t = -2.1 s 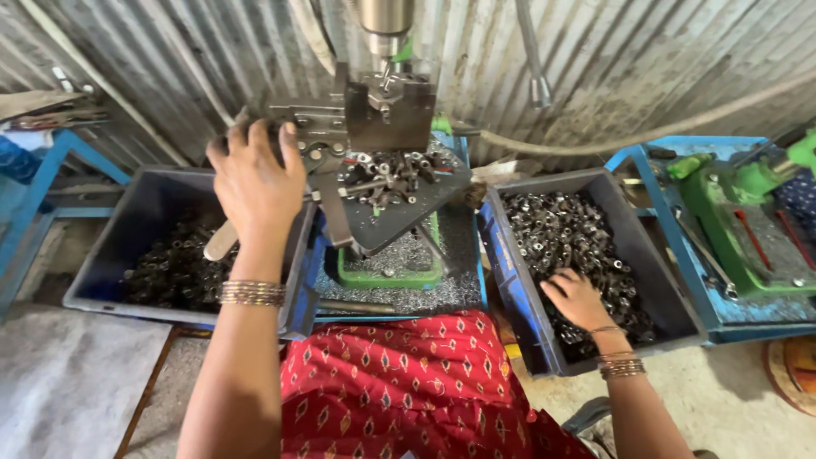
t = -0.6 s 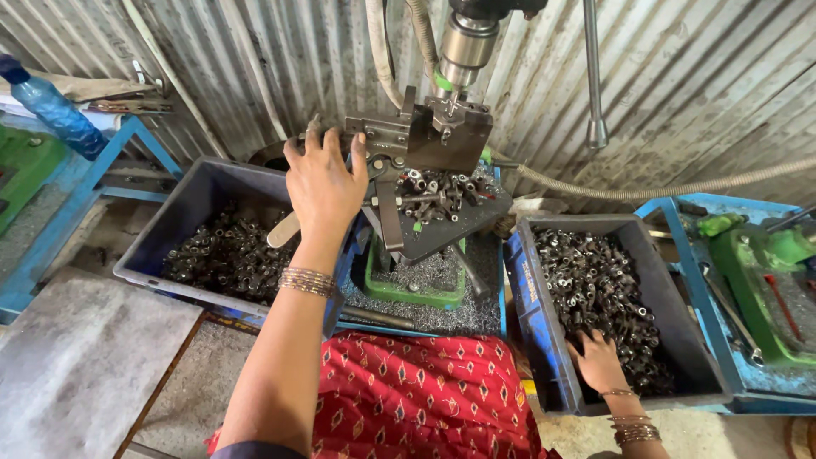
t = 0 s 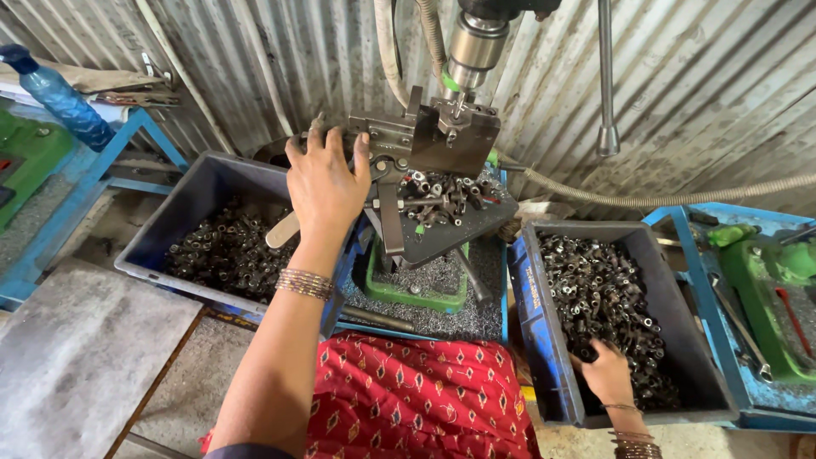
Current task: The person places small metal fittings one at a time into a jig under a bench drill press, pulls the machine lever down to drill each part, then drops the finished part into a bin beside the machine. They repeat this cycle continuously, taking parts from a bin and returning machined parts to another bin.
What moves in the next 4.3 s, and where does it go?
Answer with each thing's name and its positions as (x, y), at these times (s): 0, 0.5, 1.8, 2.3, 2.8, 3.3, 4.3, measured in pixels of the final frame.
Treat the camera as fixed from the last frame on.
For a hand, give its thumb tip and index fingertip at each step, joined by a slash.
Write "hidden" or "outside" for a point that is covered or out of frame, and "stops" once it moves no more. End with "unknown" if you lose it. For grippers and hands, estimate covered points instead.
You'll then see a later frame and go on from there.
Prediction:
handful of small metal fittings: (592, 351) (607, 348) (431, 185) (416, 194) (416, 194) (416, 194) (423, 196)
left hand: (363, 139)/(334, 132) (361, 138)/(333, 130) (352, 138)/(327, 131) (345, 139)/(322, 133) stops
right hand: (567, 351)/(592, 334) (582, 340)/(599, 330) (415, 198)/(418, 163) (461, 174)/(464, 155) unknown

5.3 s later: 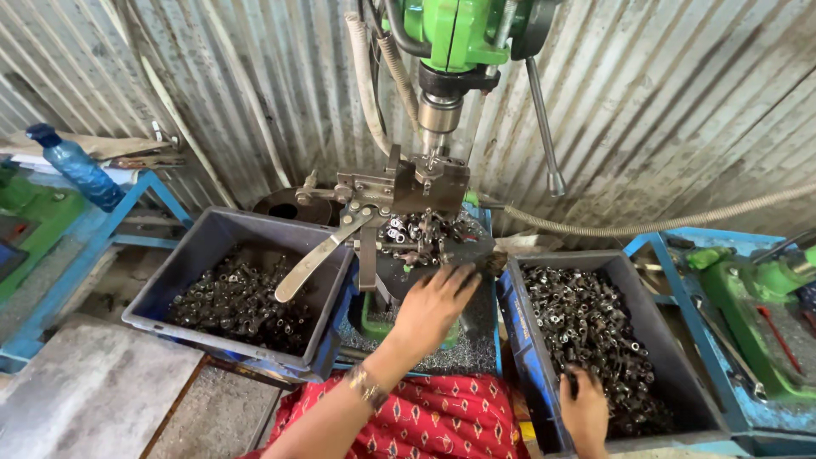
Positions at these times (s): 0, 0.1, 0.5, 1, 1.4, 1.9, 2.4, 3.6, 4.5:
toggle clamp with flat metal handle: (319, 255) (319, 255) (319, 255) (319, 255) (319, 255) (319, 255) (319, 255) (333, 208) (334, 203)
handful of small metal fittings: (437, 249) (436, 244) (434, 234) (437, 229) hidden hidden hidden hidden hidden
small dark metal fitting: hidden hidden hidden (428, 219) (429, 214) (422, 199) (422, 199) (424, 189) hidden
left hand: (447, 310)/(473, 275) (449, 296)/(466, 263) (445, 277)/(457, 256) (450, 232)/(444, 221) (433, 218)/(437, 208) (409, 200)/(404, 195) (423, 206)/(410, 205) (350, 189)/(329, 149) (350, 191)/(333, 165)
right hand: (565, 376)/(573, 366) (564, 376)/(571, 366) (565, 375)/(566, 368) (564, 372)/(565, 365) (563, 370)/(563, 362) (563, 367)/(563, 359) stops

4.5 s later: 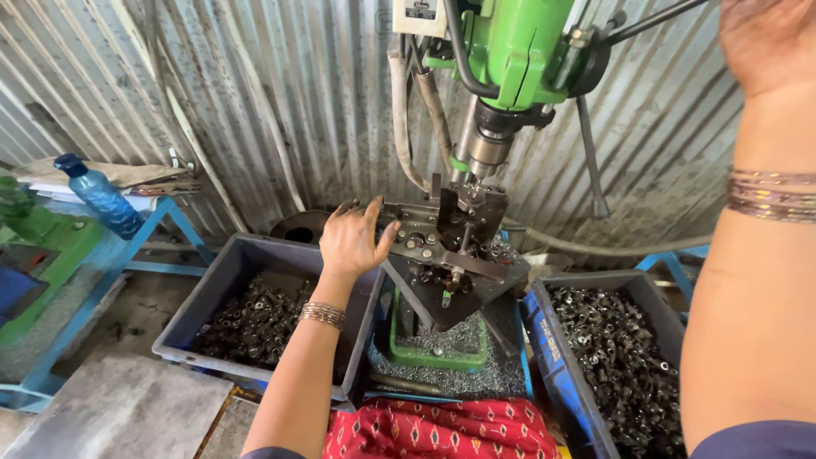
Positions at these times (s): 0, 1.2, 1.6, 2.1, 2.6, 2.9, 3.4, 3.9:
drill press feed lever: hidden (611, 142) (609, 134) (583, 129) (581, 125) (581, 125) (583, 126) (576, 127)

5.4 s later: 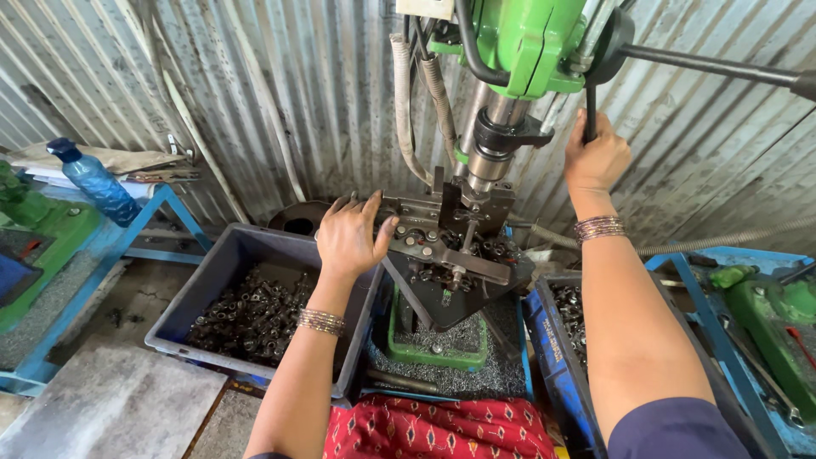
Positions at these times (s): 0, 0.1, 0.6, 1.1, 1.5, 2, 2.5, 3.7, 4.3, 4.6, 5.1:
drill press feed lever: (590, 115) (591, 115) (588, 112) (586, 116) (600, 137) stops
toggle clamp with flat metal handle: (372, 233) (372, 233) (370, 232) (366, 233) (344, 283) stops
small dark metal fitting: hidden hidden hidden hidden (465, 224) (468, 225) (473, 278) hidden hidden hidden hidden
small dark metal fitting: hidden hidden hidden hidden hidden hidden hidden (448, 273) (491, 249) (465, 223) (461, 215)
left hand: (395, 217)/(375, 192) (395, 218)/(375, 192) (393, 217)/(374, 193) (396, 218)/(370, 183) (396, 238)/(383, 216) (449, 214)/(470, 203) (439, 274)/(468, 242) (455, 323)/(456, 283) (514, 255)/(498, 247) (477, 225)/(460, 220) (465, 219)/(470, 217)
right hand: (582, 106)/(585, 118) (581, 106)/(584, 118) (578, 100)/(580, 105) (574, 110)/(576, 120) (592, 168)/(606, 186) (598, 171)/(611, 187) stops

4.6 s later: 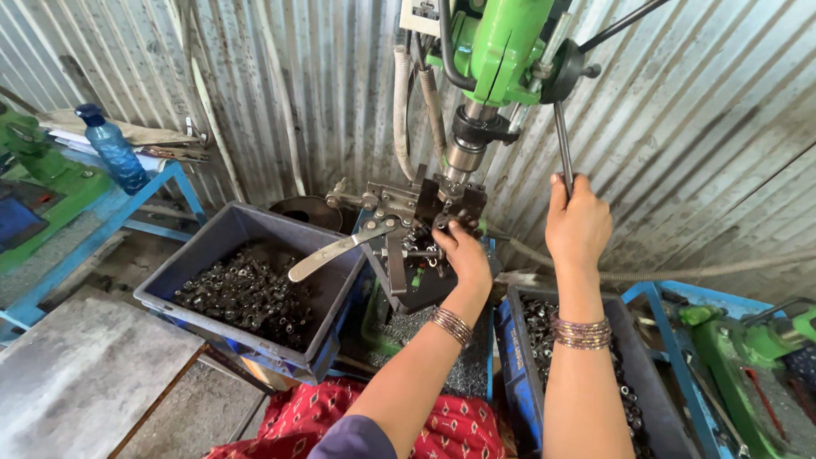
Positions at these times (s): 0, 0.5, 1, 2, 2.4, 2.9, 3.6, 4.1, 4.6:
drill press feed lever: (564, 148) (564, 148) (563, 148) (561, 137) (565, 136) (566, 137) (565, 132) stops
toggle clamp with flat metal handle: (330, 251) (330, 251) (330, 248) (354, 213) stops
left hand: (454, 222)/(440, 218) (443, 215)/(450, 216) (351, 215)/(333, 193) (375, 203)/(362, 167) stops
right hand: (555, 176)/(565, 190) (555, 177)/(565, 194) (555, 176)/(563, 190) (553, 146)/(546, 163) (557, 143)/(552, 159) (560, 140)/(553, 157) (559, 137)/(551, 153) (560, 133)/(553, 150) (564, 131)/(557, 146)

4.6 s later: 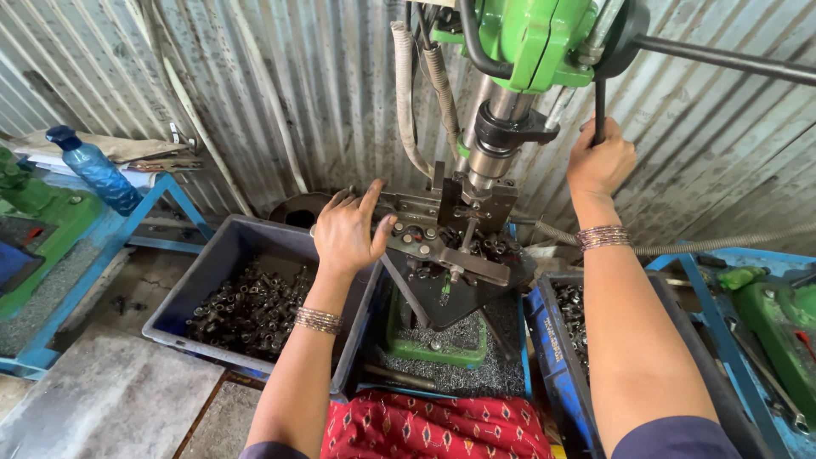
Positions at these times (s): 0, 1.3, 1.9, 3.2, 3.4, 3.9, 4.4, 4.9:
drill press feed lever: (600, 112) (603, 104) (628, 138) stops
toggle clamp with flat metal handle: (366, 229) (374, 230) (355, 276) (355, 276) (355, 276) (355, 276) (355, 276) (374, 228)
small dark metal fitting: hidden hidden hidden (498, 248) (507, 234) (470, 213) (500, 226) hidden
left hand: (395, 215)/(378, 176) (407, 219)/(383, 170) (459, 211)/(487, 200) (520, 261)/(521, 243) (512, 240)/(507, 226) (473, 217)/(452, 219) (444, 270)/(440, 251) (405, 216)/(394, 177)
right hand: (594, 114)/(586, 131) (600, 107)/(591, 121) (627, 180)/(634, 204) (631, 179)/(634, 203) (631, 178)/(636, 204) (631, 180)/(631, 203) (632, 179)/(633, 202) (629, 173)/(625, 189)

